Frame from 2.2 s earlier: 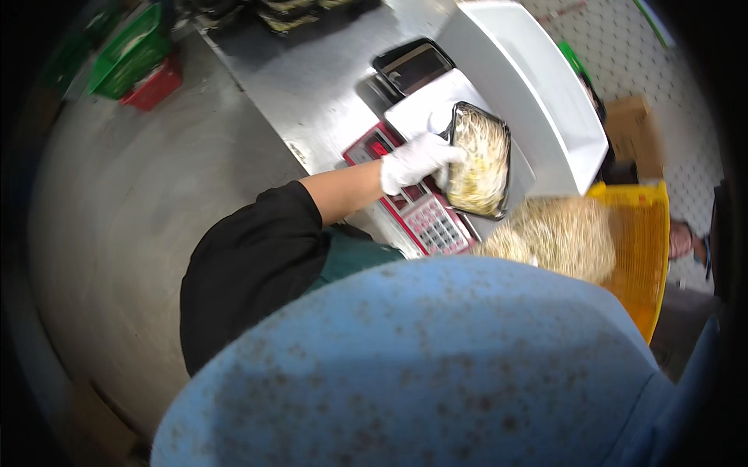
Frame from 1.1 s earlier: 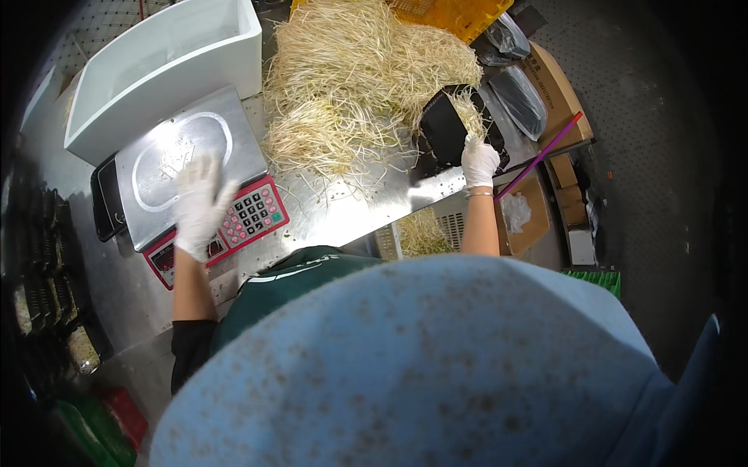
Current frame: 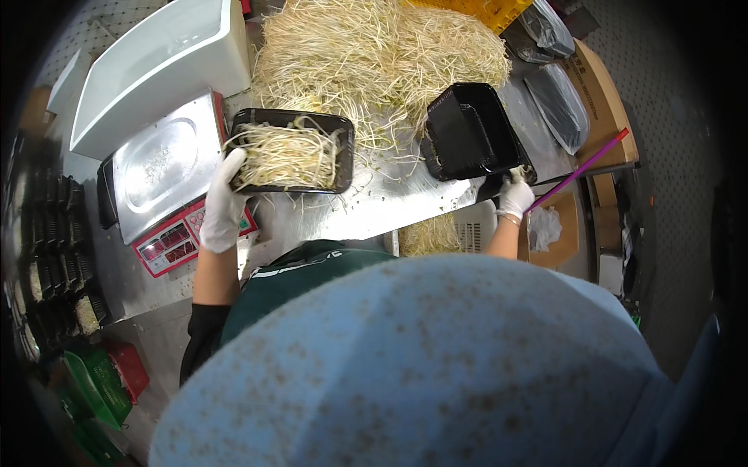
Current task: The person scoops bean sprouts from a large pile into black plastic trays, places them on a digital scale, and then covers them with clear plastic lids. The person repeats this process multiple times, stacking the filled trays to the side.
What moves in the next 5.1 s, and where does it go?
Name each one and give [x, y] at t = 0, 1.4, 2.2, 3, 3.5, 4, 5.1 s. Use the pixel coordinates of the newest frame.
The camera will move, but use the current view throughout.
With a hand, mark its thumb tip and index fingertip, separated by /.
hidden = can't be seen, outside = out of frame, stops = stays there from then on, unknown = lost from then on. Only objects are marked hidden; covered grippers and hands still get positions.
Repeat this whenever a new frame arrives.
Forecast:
black plastic tray: [291, 152] [178, 174] [178, 174] [178, 174] [178, 174] [178, 174] [196, 159]
handful of bean sprouts: hidden [299, 136] [299, 135] [332, 183] [329, 146] [346, 115] [324, 128]
left hand: [231, 153]/[240, 139] [300, 183]/[289, 143] [291, 156]/[272, 144] [312, 206]/[308, 152] [317, 164]/[301, 126] [305, 184]/[319, 151] [154, 192]/[150, 175]
right hand: [505, 177]/[513, 173] [317, 146]/[305, 122] [386, 80]/[382, 72] [327, 171]/[322, 131] [329, 162]/[329, 117] [351, 132]/[330, 107] [335, 152]/[334, 114]

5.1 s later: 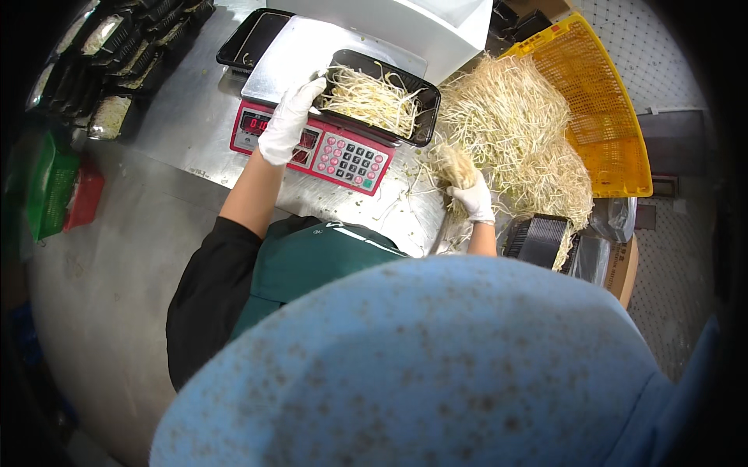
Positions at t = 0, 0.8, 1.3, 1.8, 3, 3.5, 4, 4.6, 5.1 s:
black plastic tray: [376, 99] [400, 118] [400, 120] [388, 109] [391, 105] [399, 102] [372, 92] [361, 81] [359, 86]
handful of bean sprouts: [453, 166] [379, 106] [412, 121] [398, 112] [388, 103] [407, 102] [383, 98] hidden hidden
left hand: [322, 84]/[325, 67] [358, 87]/[352, 45] [414, 148]/[416, 86] [398, 128]/[402, 76] [287, 98]/[278, 73] [400, 131]/[412, 80] [380, 129]/[380, 67] [376, 108]/[386, 72] [371, 96]/[383, 83]
right hand: [451, 190]/[468, 163] [387, 121]/[394, 86] [431, 160]/[444, 109] [453, 209]/[472, 193] [410, 193]/[449, 167] [390, 106]/[416, 79] [401, 44]/[412, 19] [414, 31]/[417, 34] [410, 51]/[415, 51]

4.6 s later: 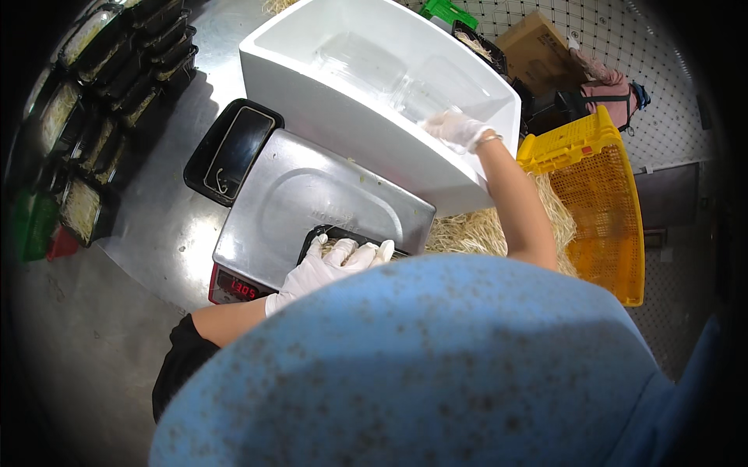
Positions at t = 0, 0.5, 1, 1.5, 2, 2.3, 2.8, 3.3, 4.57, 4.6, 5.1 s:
black plastic tray: [351, 251] [348, 249] [344, 248] [342, 245] [340, 244] [343, 246] [371, 271] [361, 289] stops
handful of bean sprouts: hidden hidden hidden hidden hidden hidden [384, 280] [359, 287] stops
clear plastic lid: [430, 103] [437, 97] [438, 97] [437, 94] [436, 93] [434, 95] [523, 85] [321, 362] [475, 338] [468, 334] [343, 382]
clear plastic lid: hidden hidden hidden hidden hidden hidden [522, 85] [324, 337] [141, 261] [145, 257] [175, 264]
left hand: [367, 283]/[382, 242] [362, 257]/[377, 249] [363, 267]/[377, 251] [364, 271]/[379, 247] [363, 274]/[377, 242] [361, 278]/[376, 239] [383, 316]/[386, 222] [273, 384]/[302, 326] [126, 297]/[125, 284] [129, 289]/[127, 278] [317, 358]/[334, 337]
right hand: [418, 138]/[422, 135] [411, 155]/[415, 150] [413, 156]/[416, 149] [414, 151]/[417, 144] [420, 143]/[422, 135] [414, 140]/[417, 134] [543, 88]/[538, 88] [362, 327]/[358, 309] [476, 353]/[470, 339] [478, 349]/[472, 336] [376, 367]/[375, 351]

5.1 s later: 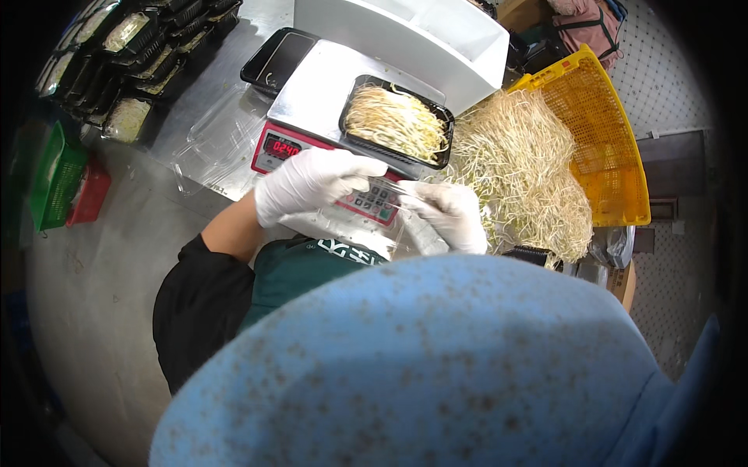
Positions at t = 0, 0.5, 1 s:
black plastic tray: [396, 123] [387, 131] [379, 124]
handful of bean sprouts: [395, 121] [386, 129] [376, 123]
clear plastic lid: [380, 210] [388, 128] [379, 121]
left hand: [355, 193]/[371, 174] [367, 83]/[373, 82] [357, 82]/[363, 83]
right hand: [410, 200]/[408, 187] [440, 115]/[434, 116] [419, 110]/[433, 92]

